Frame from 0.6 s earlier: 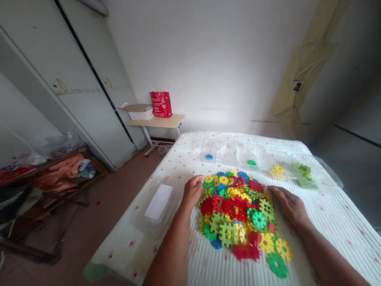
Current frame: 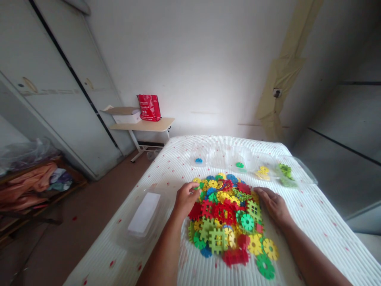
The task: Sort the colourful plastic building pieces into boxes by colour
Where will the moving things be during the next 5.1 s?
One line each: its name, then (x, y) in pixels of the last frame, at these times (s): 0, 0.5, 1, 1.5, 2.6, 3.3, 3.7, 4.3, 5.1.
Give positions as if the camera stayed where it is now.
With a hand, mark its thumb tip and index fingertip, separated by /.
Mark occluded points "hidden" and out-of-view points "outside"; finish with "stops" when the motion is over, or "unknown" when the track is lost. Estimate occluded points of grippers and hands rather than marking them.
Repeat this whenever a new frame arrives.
red square building piece: (208, 209) (208, 209) (208, 209) (208, 209) (208, 209) (209, 211) (209, 206) (211, 183) (213, 159)
left hand: (199, 190)/(199, 186) (193, 187)/(197, 184) (199, 190)/(204, 186) (205, 195)/(211, 190) (217, 187)/(220, 182) (209, 218)/(215, 204) (207, 213)/(213, 197) (222, 223)/(233, 205) (212, 167)/(212, 154)
right hand: (259, 191)/(255, 192) (262, 189)/(257, 191) (260, 189)/(255, 184) (248, 185)/(248, 172) (277, 198)/(267, 193) stops

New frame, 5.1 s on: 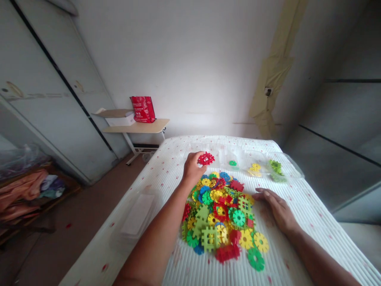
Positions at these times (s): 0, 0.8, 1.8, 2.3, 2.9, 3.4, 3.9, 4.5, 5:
yellow gear piece: (189, 182) (189, 182) (189, 182) (192, 181) (197, 182) (195, 184) (196, 182) (198, 182) (199, 181)
left hand: (204, 166)/(204, 153) (210, 163)/(211, 157) (182, 193)/(185, 186) (192, 185)/(191, 178) (198, 184)/(199, 177) (196, 187)/(197, 177) (196, 186)/(196, 173) (199, 186)/(200, 177) (199, 184)/(199, 168)
right hand: (265, 193)/(256, 192) (265, 193)/(256, 192) (261, 196)/(255, 194) (261, 196)/(255, 194) (261, 195)/(255, 194) (258, 196)/(253, 193) (253, 193)/(250, 191) (251, 193)/(248, 191) (239, 186)/(237, 183)

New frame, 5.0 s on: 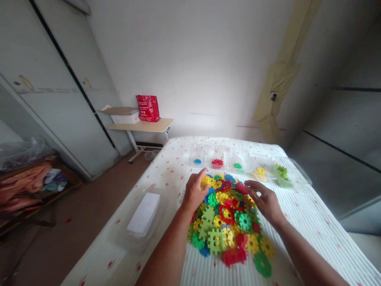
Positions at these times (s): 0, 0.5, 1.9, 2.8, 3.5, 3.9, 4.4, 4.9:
yellow gear piece: (206, 182) (217, 185) (261, 171) stops
green gear piece: hidden hidden (196, 188) hidden (217, 188) (241, 159) (239, 165) (239, 165)
left hand: (205, 185)/(206, 169) (218, 191)/(218, 171) (196, 192)/(194, 187) (193, 185)/(193, 186) (215, 188)/(214, 184) (190, 182)/(192, 180) (202, 187)/(206, 186) (207, 177)/(213, 174)
right hand: (246, 189)/(244, 186) (224, 176)/(224, 172) (258, 195)/(255, 195) (258, 194)/(256, 196) (221, 187)/(220, 187) (240, 158)/(242, 153) (258, 188)/(254, 188) (257, 190)/(253, 190)

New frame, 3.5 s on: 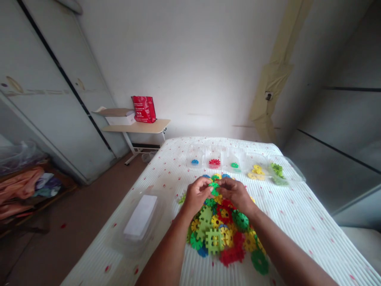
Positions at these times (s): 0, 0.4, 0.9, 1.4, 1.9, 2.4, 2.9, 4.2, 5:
green gear piece: (214, 188) (238, 158) (236, 165) stops
blue gear piece: hidden (205, 178) (205, 178) (207, 178) (208, 179) (197, 166) (196, 159) stops
yellow gear piece: (264, 245) (264, 245) (264, 245) (264, 245) (264, 245) (264, 245) (264, 245) (264, 245) (277, 243)
left hand: (212, 188)/(211, 184) (187, 182)/(190, 181) (200, 187)/(203, 186) (205, 177)/(211, 174) (204, 181)/(210, 177) (196, 168)/(199, 163) (191, 166)/(193, 161) (186, 189)/(188, 185) (187, 190)/(188, 186)
right hand: (218, 187)/(217, 187) (237, 157)/(239, 153) (254, 187)/(251, 187) (254, 189)/(250, 189) (253, 189)/(250, 188) (253, 189)/(250, 188) (253, 189)/(250, 188) (253, 197)/(255, 199) (282, 247)/(268, 230)

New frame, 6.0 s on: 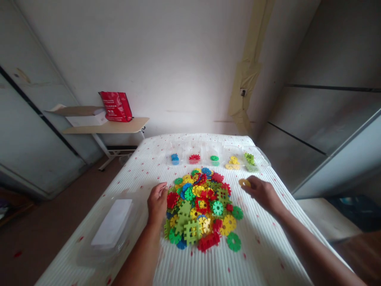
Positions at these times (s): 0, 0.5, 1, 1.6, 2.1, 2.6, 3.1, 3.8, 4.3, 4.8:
yellow gear piece: (244, 184) (232, 160) (230, 157) stops
light green square building piece: (223, 195) (223, 195) (222, 195) (216, 184) (222, 188) (237, 197) (230, 206) (251, 189) (231, 203) (227, 203)
right hand: (243, 186)/(248, 191) (229, 170)/(232, 168) (218, 196)/(226, 189) (217, 190)/(212, 176) (223, 196)/(220, 182) (242, 202)/(234, 188) (237, 209)/(230, 194) (248, 192)/(250, 186) (230, 206)/(233, 201) (227, 208)/(231, 194)

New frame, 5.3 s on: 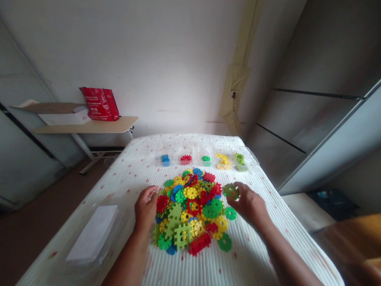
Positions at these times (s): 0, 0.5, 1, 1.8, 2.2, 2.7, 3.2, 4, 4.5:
light green square building piece: (231, 191) (242, 159) (238, 159) stops
light green building piece: hidden hidden hidden hidden hidden (229, 203) (182, 236) hidden hidden
light green square building piece: (182, 235) (182, 235) (182, 235) (182, 235) (182, 235) (182, 235) (181, 238) (178, 243) (177, 246)
right hand: (233, 193)/(235, 185) (240, 160)/(249, 160) (246, 163)/(248, 165) (226, 204)/(220, 202) (222, 212)/(215, 200) (229, 204)/(226, 196) (185, 242)/(178, 225) (184, 251)/(177, 226) (183, 256)/(174, 234)

